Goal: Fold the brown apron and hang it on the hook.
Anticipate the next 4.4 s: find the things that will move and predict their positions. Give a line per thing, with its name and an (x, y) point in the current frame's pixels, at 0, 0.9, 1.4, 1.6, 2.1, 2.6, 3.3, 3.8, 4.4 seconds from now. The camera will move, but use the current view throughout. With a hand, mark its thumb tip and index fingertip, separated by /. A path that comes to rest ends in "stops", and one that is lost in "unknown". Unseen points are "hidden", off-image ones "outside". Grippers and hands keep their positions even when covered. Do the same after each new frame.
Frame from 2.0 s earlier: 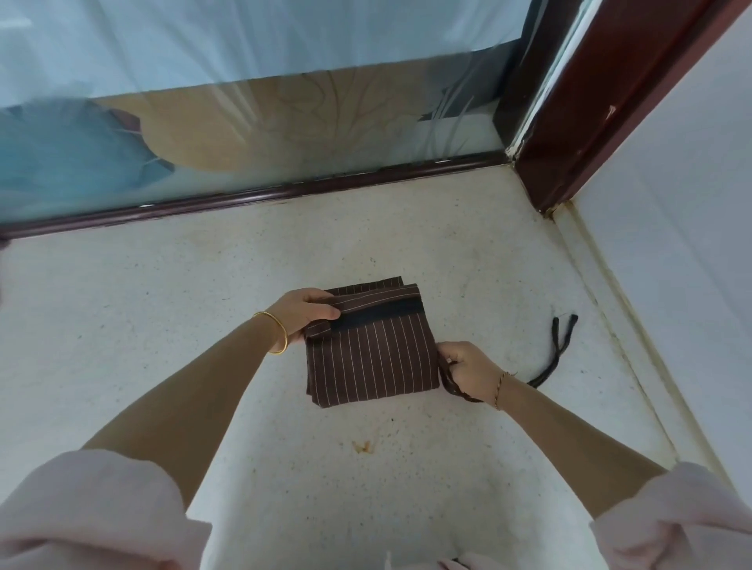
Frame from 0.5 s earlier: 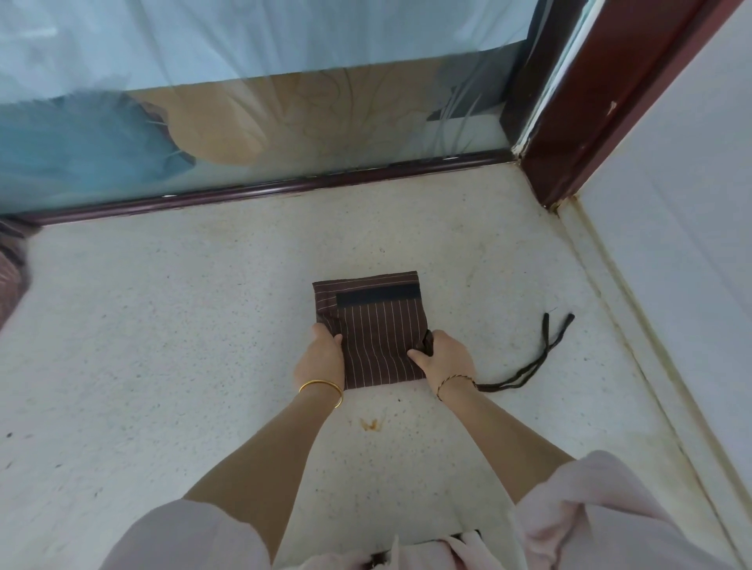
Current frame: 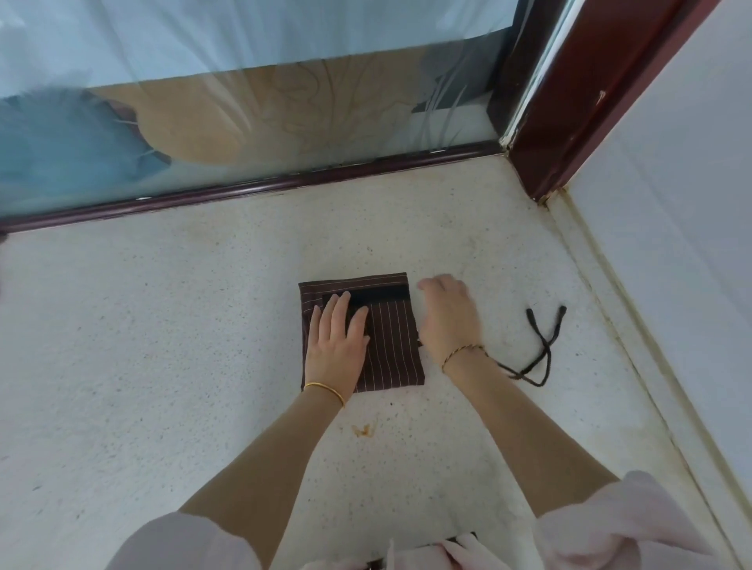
brown striped apron with coffee logo: (369, 333) (361, 343) (359, 346) (363, 325) (357, 321) (365, 381) (362, 372) (370, 379) (370, 401)
left hand: (361, 341)/(358, 313) (337, 299)/(334, 269) (327, 311)/(333, 286) (323, 295)/(327, 269) (315, 363)/(327, 346) (335, 380)/(334, 370) (323, 339)/(312, 343) (380, 358)/(375, 321) (383, 384)/(369, 356)
right hand: (425, 309)/(420, 279) (378, 297)/(376, 256) (378, 307)/(376, 285) (380, 283)/(380, 266) (412, 358)/(391, 346) (397, 357)/(403, 347) (400, 343)/(412, 340) (390, 340)/(407, 334) (407, 364)/(405, 366)

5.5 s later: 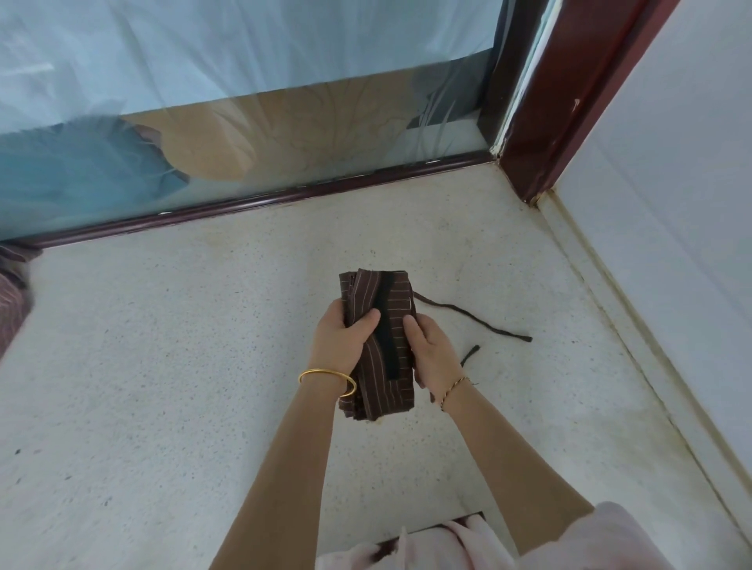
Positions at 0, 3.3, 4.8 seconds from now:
brown striped apron with coffee logo: (381, 344) (414, 357) (404, 354)
left hand: (376, 303)/(365, 299) (388, 335)/(398, 351) (391, 334)/(385, 351)
right hand: (404, 314)/(395, 320) (428, 333)/(420, 345) (397, 335)/(415, 329)

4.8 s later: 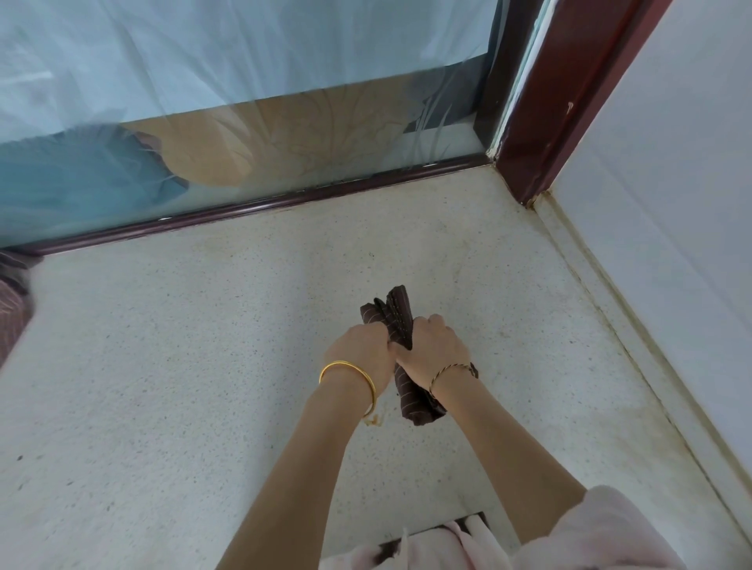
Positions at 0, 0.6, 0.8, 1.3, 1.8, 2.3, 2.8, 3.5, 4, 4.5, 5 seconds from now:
brown striped apron with coffee logo: (403, 356) (402, 366) (404, 366) (414, 369) (412, 368) (416, 368) (399, 353) (386, 364) (394, 375) (394, 368) (389, 368)
left hand: (390, 336)/(384, 353) (394, 349)/(419, 333) (400, 346)/(429, 333) (410, 343)/(415, 346) (368, 347)/(376, 347) (378, 341)/(400, 348) (389, 319)/(402, 314) (397, 345)/(383, 332) (420, 356)/(416, 348) (406, 336)/(406, 350) (393, 335)/(401, 345)
right hand: (397, 337)/(414, 331) (416, 347)/(413, 321) (411, 337)/(404, 310) (430, 316)/(418, 329) (448, 340)/(432, 343) (451, 358)/(438, 356) (421, 312)/(406, 316) (405, 353)/(403, 350) (402, 358)/(412, 370) (413, 350)/(419, 347) (411, 340)/(414, 345)

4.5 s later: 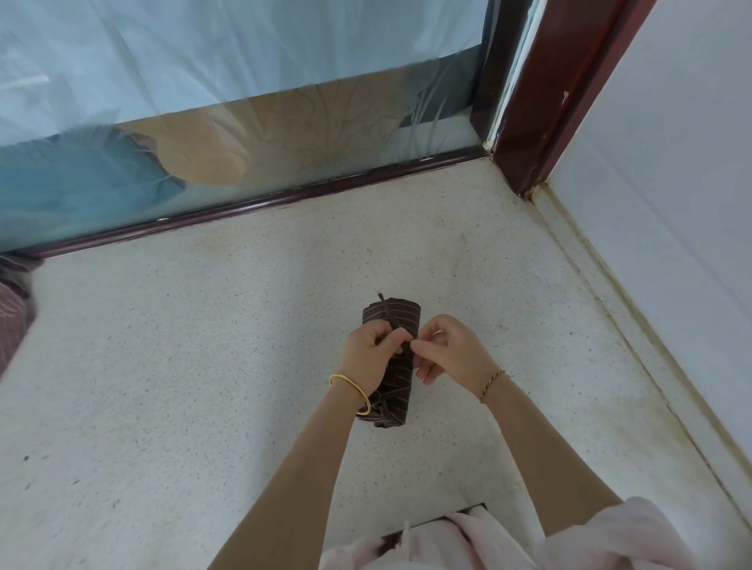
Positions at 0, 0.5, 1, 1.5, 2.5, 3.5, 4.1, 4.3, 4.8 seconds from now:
brown striped apron with coffee logo: (392, 362) (387, 362) (387, 359) (388, 357) (395, 363) (396, 354) (393, 343) (393, 341) (393, 348)
left hand: (404, 330)/(405, 345) (391, 329)/(399, 339) (389, 343)/(400, 338) (384, 341)/(392, 332) (406, 348)/(404, 341) (397, 338)/(394, 336) (397, 344)/(393, 336) (394, 348)/(387, 337) (385, 342)/(390, 320)
right hand: (411, 344)/(417, 342) (409, 334)/(412, 339) (410, 333)/(393, 335) (399, 330)/(398, 342) (396, 328)/(404, 344) (402, 342)/(409, 344) (405, 344)/(411, 346) (400, 352)/(404, 352) (392, 335)/(393, 335)

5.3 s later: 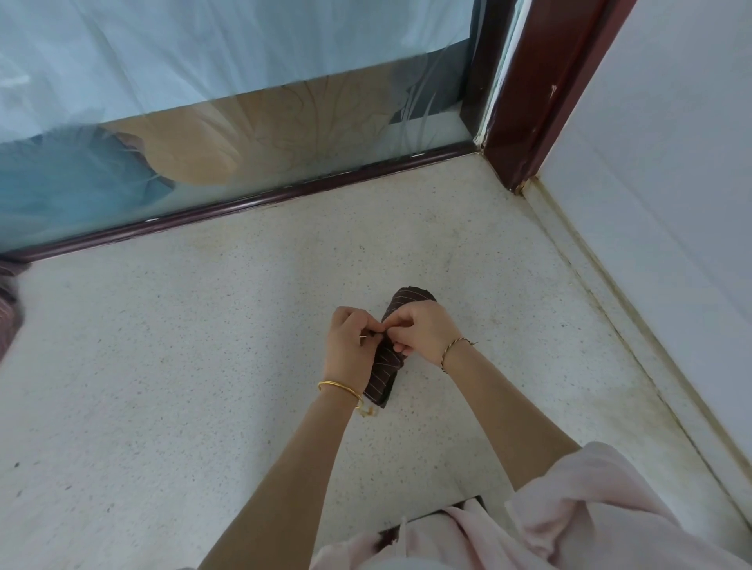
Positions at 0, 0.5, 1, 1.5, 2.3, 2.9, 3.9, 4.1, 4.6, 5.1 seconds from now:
brown striped apron with coffee logo: (390, 348) (390, 350) (386, 347) (390, 340) (449, 268) hidden hidden hidden hidden hidden
left hand: (374, 336)/(381, 333) (373, 330)/(378, 325) (359, 335)/(361, 334) (375, 364)/(363, 334) (415, 249)/(428, 256) unknown
right hand: (393, 329)/(380, 327) (390, 338)/(393, 337) (398, 342)/(404, 343) (404, 322)/(395, 319) (467, 295)/(505, 240) unknown

